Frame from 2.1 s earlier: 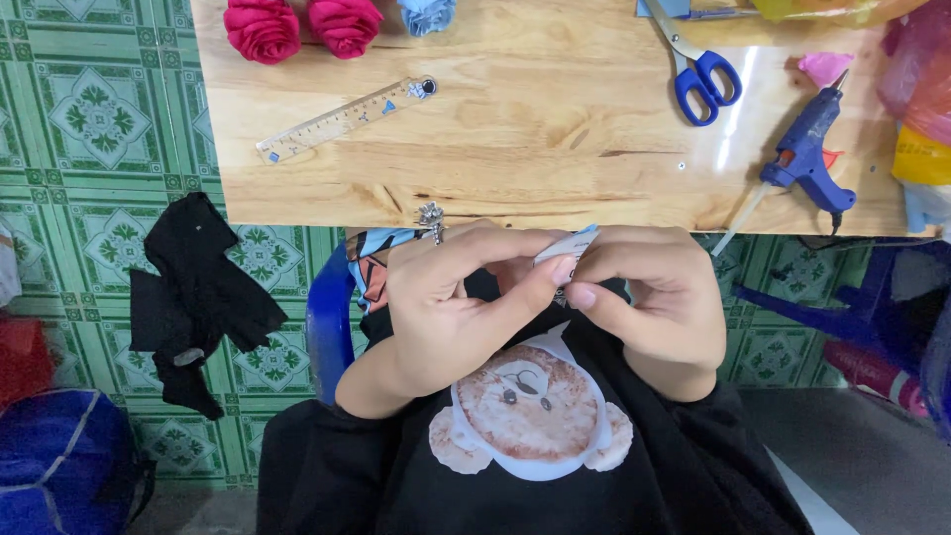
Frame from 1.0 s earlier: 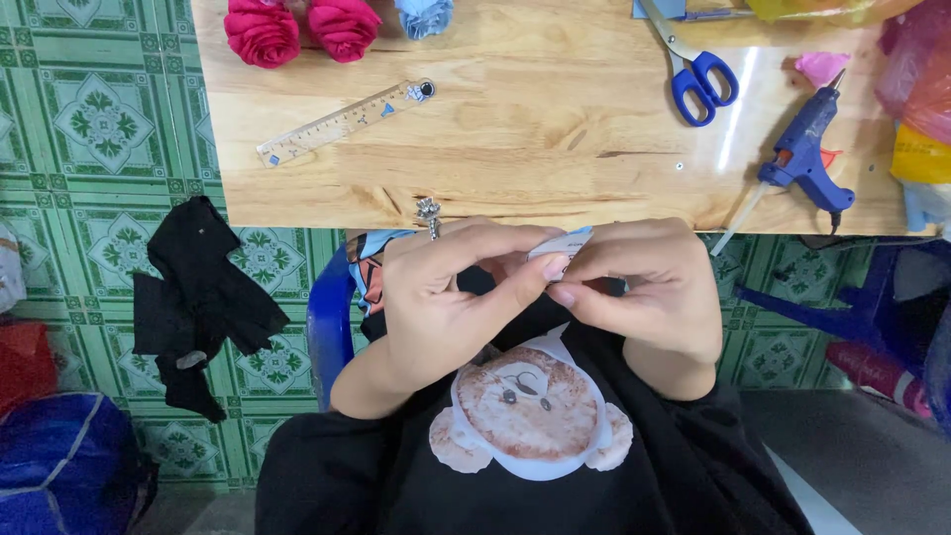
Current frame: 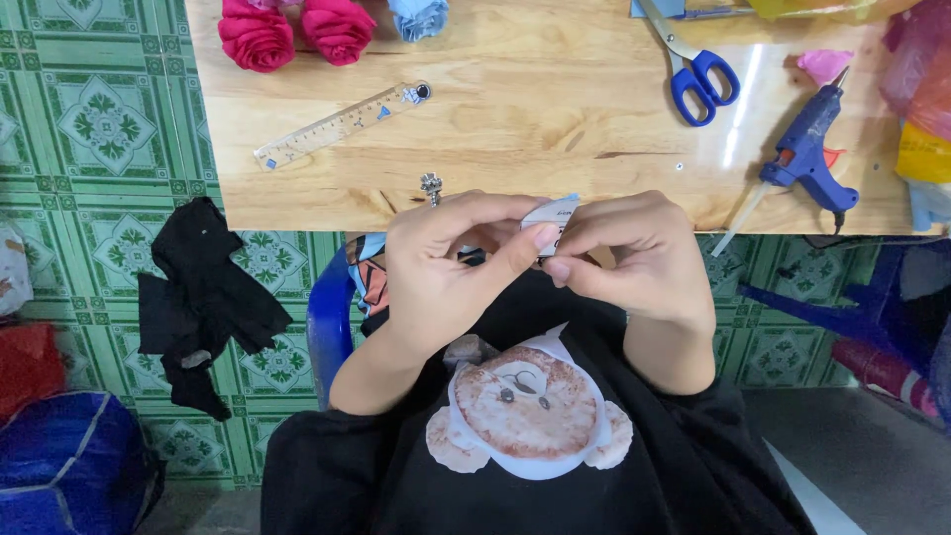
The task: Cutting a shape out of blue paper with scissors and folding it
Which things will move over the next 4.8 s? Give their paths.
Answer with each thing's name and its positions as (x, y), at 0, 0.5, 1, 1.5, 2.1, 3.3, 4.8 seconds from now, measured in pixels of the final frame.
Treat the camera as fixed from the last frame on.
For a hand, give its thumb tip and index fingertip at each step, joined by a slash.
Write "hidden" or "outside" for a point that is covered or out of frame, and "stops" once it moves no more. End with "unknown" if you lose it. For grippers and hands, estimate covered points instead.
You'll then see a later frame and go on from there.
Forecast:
light blue paper petal: (562, 208) (564, 214) (559, 180) (529, 241) (578, 395) (580, 385) (526, 87)
white printed paper petal template: (548, 220) (551, 227) (546, 191) hidden hidden hidden (553, 73)
left hand: (550, 230)/(543, 214) (550, 240)/(547, 223) (549, 203)/(544, 188) (539, 215)/(536, 208) (539, 385)/(584, 413) (548, 399)/(591, 412) (545, 93)/(523, 74)
right hand: (545, 261)/(556, 274) (547, 270)/(557, 280) (546, 233)/(552, 241) (554, 230)/(559, 229) (594, 348)/(597, 353) (605, 338)/(602, 339) (618, 18)/(611, 33)

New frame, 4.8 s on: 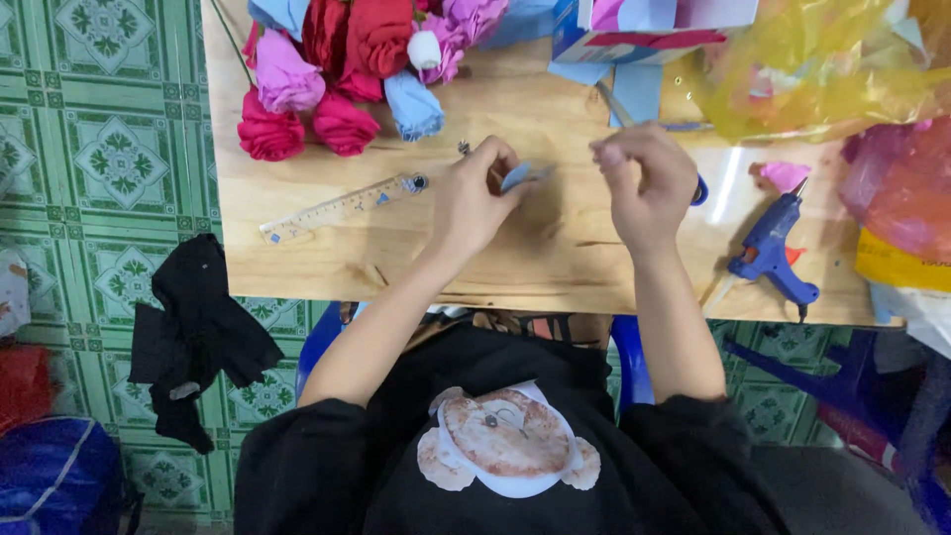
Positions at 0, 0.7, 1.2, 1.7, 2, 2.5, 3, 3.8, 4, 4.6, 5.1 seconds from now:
light blue paper petal: (516, 178) (529, 135) (554, 111) (556, 115) (548, 107) (552, 102) (552, 93) (536, 108) stops
white printed paper petal template: (538, 177) (531, 158) stops
left hand: (532, 185)/(513, 167) (551, 138)/(522, 127) (550, 121)/(545, 83) (551, 121)/(531, 92) (544, 111)/(526, 93) (541, 102)/(520, 87) (533, 99)/(517, 80) (520, 103)/(530, 65) (518, 103)/(528, 65) (517, 108)/(520, 70) (519, 107)/(529, 77)
right hand: (595, 141)/(589, 150) (530, 128)/(541, 118) (571, 99)/(565, 103) (566, 119)/(567, 119) (570, 108)/(565, 95) (559, 121)/(559, 121) (564, 115)/(565, 112) (548, 128)/(554, 71) (547, 128)/(552, 75) (551, 131)/(557, 76) (552, 134)/(553, 85)

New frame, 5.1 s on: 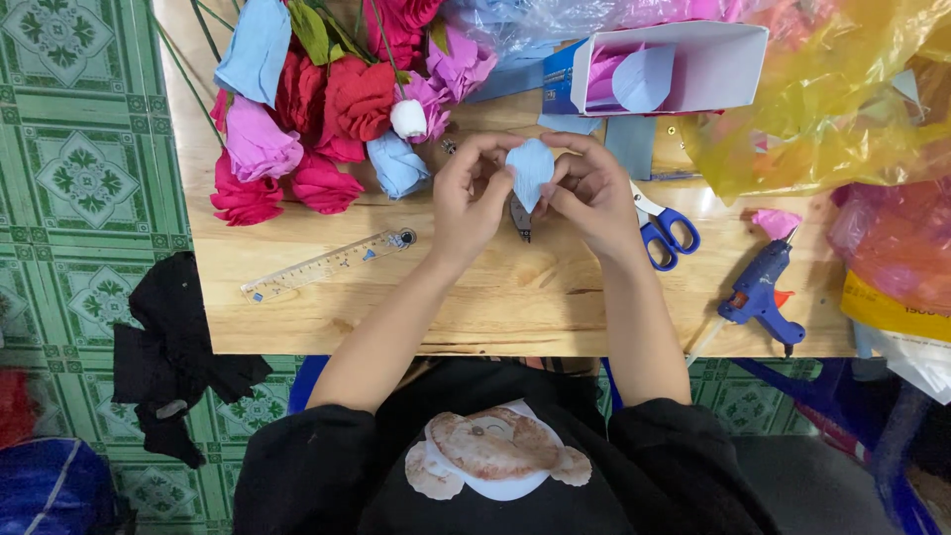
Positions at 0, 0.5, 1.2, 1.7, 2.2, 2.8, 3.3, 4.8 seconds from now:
left hand: (509, 166)/(519, 139) (514, 170)/(530, 142) (514, 173)/(524, 149) (513, 174)/(523, 148) (511, 172)/(521, 146) (511, 172)/(521, 145) (511, 173)/(528, 145) (513, 173)/(527, 162)

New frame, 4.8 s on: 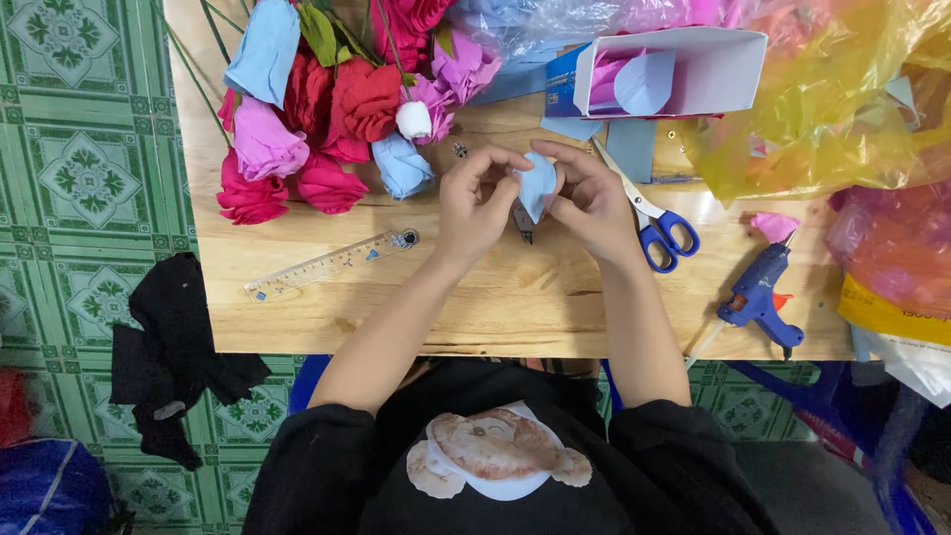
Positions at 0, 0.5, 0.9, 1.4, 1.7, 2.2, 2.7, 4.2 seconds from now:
right hand: (548, 197)/(537, 148) (546, 199)/(537, 153) (543, 202)/(529, 153) (543, 204)/(534, 157) (542, 203)/(534, 154) (539, 204)/(525, 154) (539, 202)/(529, 156) (539, 205)/(532, 167)

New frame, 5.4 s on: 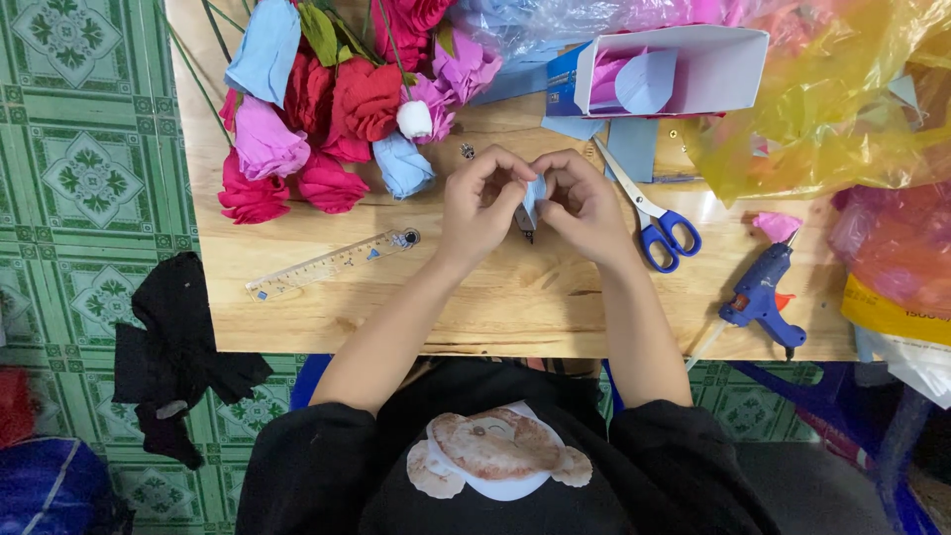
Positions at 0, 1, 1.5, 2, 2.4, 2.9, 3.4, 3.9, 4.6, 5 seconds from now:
light blue paper petal: (532, 196) (534, 192) (533, 193) (534, 195) (534, 198) (534, 198) (544, 177) (545, 186) (541, 189) (545, 198)
left hand: (520, 181)/(533, 177) (522, 181)/(533, 179) (521, 184)/(534, 179) (521, 185)/(534, 181) (523, 186)/(535, 182) (525, 187)/(536, 183) (518, 177)/(529, 170) (531, 178)/(532, 164) (538, 165)/(538, 174) (537, 169)/(539, 179)
right hand: (539, 204)/(531, 168) (537, 205)/(528, 156) (539, 207)/(528, 159) (539, 207)/(528, 160) (538, 207)/(528, 161) (541, 207)/(530, 160) (560, 192)/(572, 147) (543, 186)/(549, 150) (549, 181)/(550, 165) (569, 181)/(566, 181)

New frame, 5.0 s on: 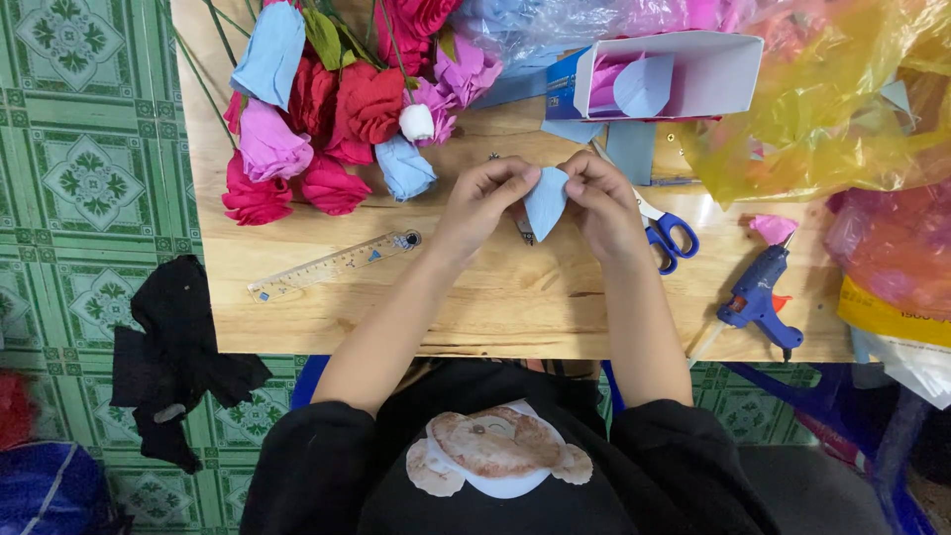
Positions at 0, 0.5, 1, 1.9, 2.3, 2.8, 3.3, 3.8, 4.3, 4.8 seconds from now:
left hand: (537, 173)/(539, 182) (536, 173)/(537, 172) (552, 189)/(533, 192) (554, 190)/(552, 163) (555, 191)/(552, 163) (554, 189)/(551, 162) (551, 181)/(551, 166) (555, 185)/(557, 158) (552, 187)/(555, 167) (553, 188)/(549, 169)

